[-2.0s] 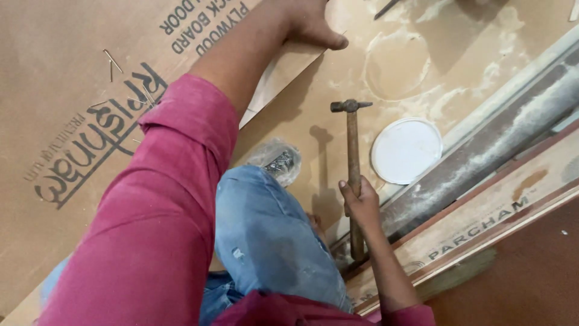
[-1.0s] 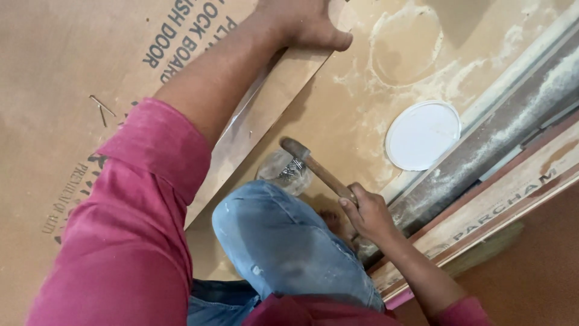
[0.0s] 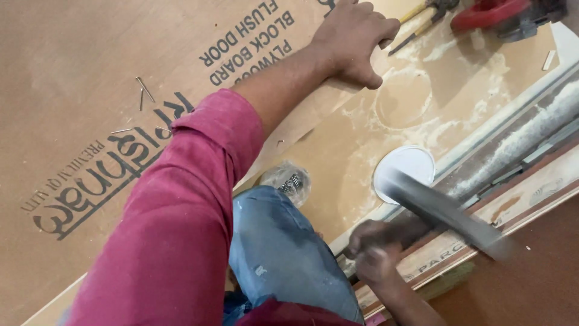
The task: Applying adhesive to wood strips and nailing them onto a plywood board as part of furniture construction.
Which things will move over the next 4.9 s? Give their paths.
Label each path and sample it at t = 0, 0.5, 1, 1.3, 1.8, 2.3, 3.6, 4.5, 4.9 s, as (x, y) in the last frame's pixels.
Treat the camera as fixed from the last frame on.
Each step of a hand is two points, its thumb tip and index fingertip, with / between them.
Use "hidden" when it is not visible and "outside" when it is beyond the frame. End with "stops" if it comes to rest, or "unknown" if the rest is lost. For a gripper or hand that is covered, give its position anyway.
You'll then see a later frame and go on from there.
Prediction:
wooden-handled hammer: (403, 231) (324, 190) (417, 241) (350, 202) (356, 208) (332, 181) (335, 182) (411, 184) (464, 137)
left hand: (372, 78)/(379, 42) (369, 80)/(376, 45) (371, 77)/(378, 41) (370, 76)/(375, 41) (372, 75)/(379, 37) (371, 76)/(377, 40) (161, 131)/(156, 129) (372, 60)/(374, 57) (375, 63)/(378, 62)
right hand: (380, 250)/(369, 234) (343, 225)/(345, 224) (359, 240)/(358, 228) (341, 223)/(347, 214) (347, 220)/(346, 218) (337, 209)/(348, 201) (335, 205)/(347, 201) (406, 208)/(402, 199) (458, 169)/(480, 132)

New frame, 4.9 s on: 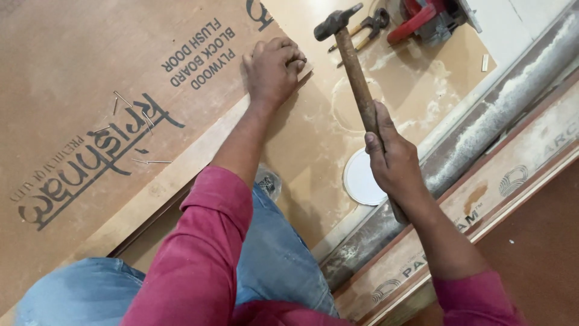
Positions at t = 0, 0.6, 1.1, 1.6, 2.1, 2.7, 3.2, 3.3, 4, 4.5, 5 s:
wooden-handled hammer: (365, 107) (361, 111) (368, 135) (441, 86) (474, 97) (344, 120) (389, 96) (440, 106) (336, 122) (323, 182) (319, 154)
left hand: (299, 63)/(301, 62) (300, 69)/(300, 64) (298, 89)/(283, 59) (294, 89)/(283, 60) (294, 89)/(283, 59) (293, 89)/(282, 59) (294, 91)/(283, 62) (293, 91)/(283, 61) (293, 90)/(283, 62) (80, 189)/(65, 171) (63, 308)/(25, 303)
right hand: (368, 135)/(378, 102) (364, 136)/(370, 103) (369, 159)/(377, 125) (413, 135)/(439, 97) (400, 139)/(433, 113) (349, 146)/(362, 122) (371, 144)/(401, 117) (367, 151)/(398, 126) (341, 153)/(351, 126) (314, 184)/(325, 172) (239, 150)/(220, 125)

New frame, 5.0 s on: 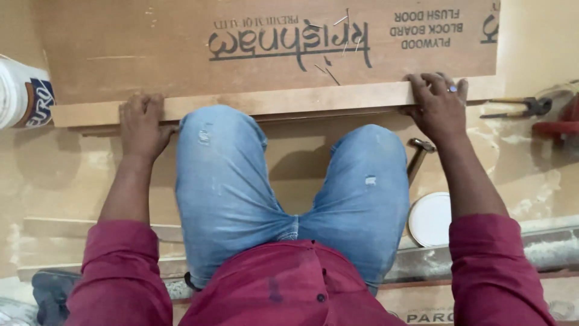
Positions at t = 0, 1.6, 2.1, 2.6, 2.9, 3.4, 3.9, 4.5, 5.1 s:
long pale wood strip: (163, 233) (129, 238) (131, 247) outside (27, 17) outside outside outside outside
left hand: (174, 123)/(161, 96) (171, 221)/(147, 245) (114, 220)/(92, 223) outside outside outside outside outside outside

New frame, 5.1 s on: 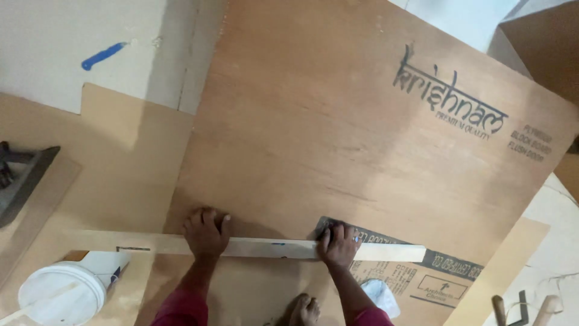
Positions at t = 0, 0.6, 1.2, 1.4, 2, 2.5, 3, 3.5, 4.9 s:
long pale wood strip: (249, 247) (253, 237) (237, 235) (253, 212) (287, 196) stops
white glue bucket: (71, 288) (71, 288) (71, 288) (71, 288) (69, 266) (117, 298) (162, 269) (168, 263) (213, 226)
thin wooden glue spreader stick: (38, 304) (38, 304) (38, 304) (38, 304) (35, 286) (161, 286) (223, 262) (224, 271) (184, 142)
left hand: (226, 214)/(211, 211) (228, 214)/(217, 208) (93, 277)/(76, 281) (48, 322)/(49, 321) (75, 299)/(58, 292) (105, 324)/(83, 311) (137, 303)/(136, 274) (95, 299)/(103, 280) (167, 250)/(167, 250)
right hand: (325, 228)/(333, 223) (330, 222)/(338, 216) (249, 258)/(250, 235) (266, 238)/(271, 216) (245, 253)/(248, 236) (144, 315)/(126, 308) (198, 273)/(203, 272) (208, 285)/(201, 272) (184, 157)/(172, 141)

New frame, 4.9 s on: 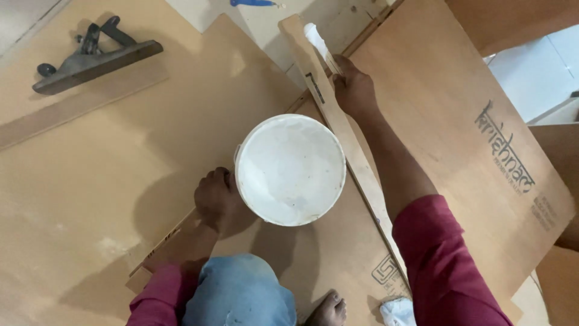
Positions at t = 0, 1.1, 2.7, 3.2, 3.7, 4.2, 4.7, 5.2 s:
long pale wood strip: (357, 163) (357, 163) (357, 163) (357, 163) (357, 163) (357, 163) (339, 161) (356, 170)
white glue bucket: (290, 169) (289, 164) hidden hidden (349, 182) (275, 158) (168, 122) (134, 148)
thin wooden glue spreader stick: (335, 68) (374, 155) outside outside (521, 274) (281, 114) (143, 126) (100, 164)
right hand: (336, 76)/(337, 57) (372, 163)/(372, 143) outside/(426, 318) outside (469, 270)/(480, 257) (492, 194)/(499, 183) (413, 274)/(428, 258) (427, 267)/(437, 260)

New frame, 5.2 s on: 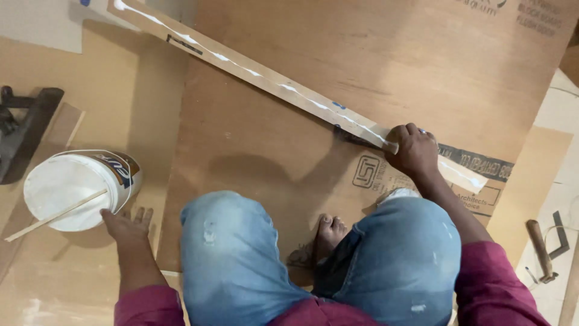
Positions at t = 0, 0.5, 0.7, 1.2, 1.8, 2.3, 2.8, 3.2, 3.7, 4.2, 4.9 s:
long pale wood strip: (294, 92) (434, 55) (447, 95) (406, 26) outside outside outside outside outside hidden hidden
white glue bucket: (80, 188) (74, 218) (74, 218) hidden hidden hidden hidden hidden hidden hidden hidden
thin wooden glue spreader stick: (56, 215) (33, 311) hidden hidden hidden hidden hidden hidden hidden hidden hidden
small white plastic bag: (400, 195) hidden hidden hidden hidden hidden hidden hidden hidden (458, 189) (517, 146)
left hand: (101, 211)/(112, 209) (263, 91)/(242, 57) (439, 59)/(416, 26) outside outside outside outside outside outside (445, 16)/outside (492, 136)/(504, 131)
right hand: (386, 148)/(393, 137) outside outside outside outside outside outside outside outside (411, 205)/(433, 216) (409, 248)/(424, 260)

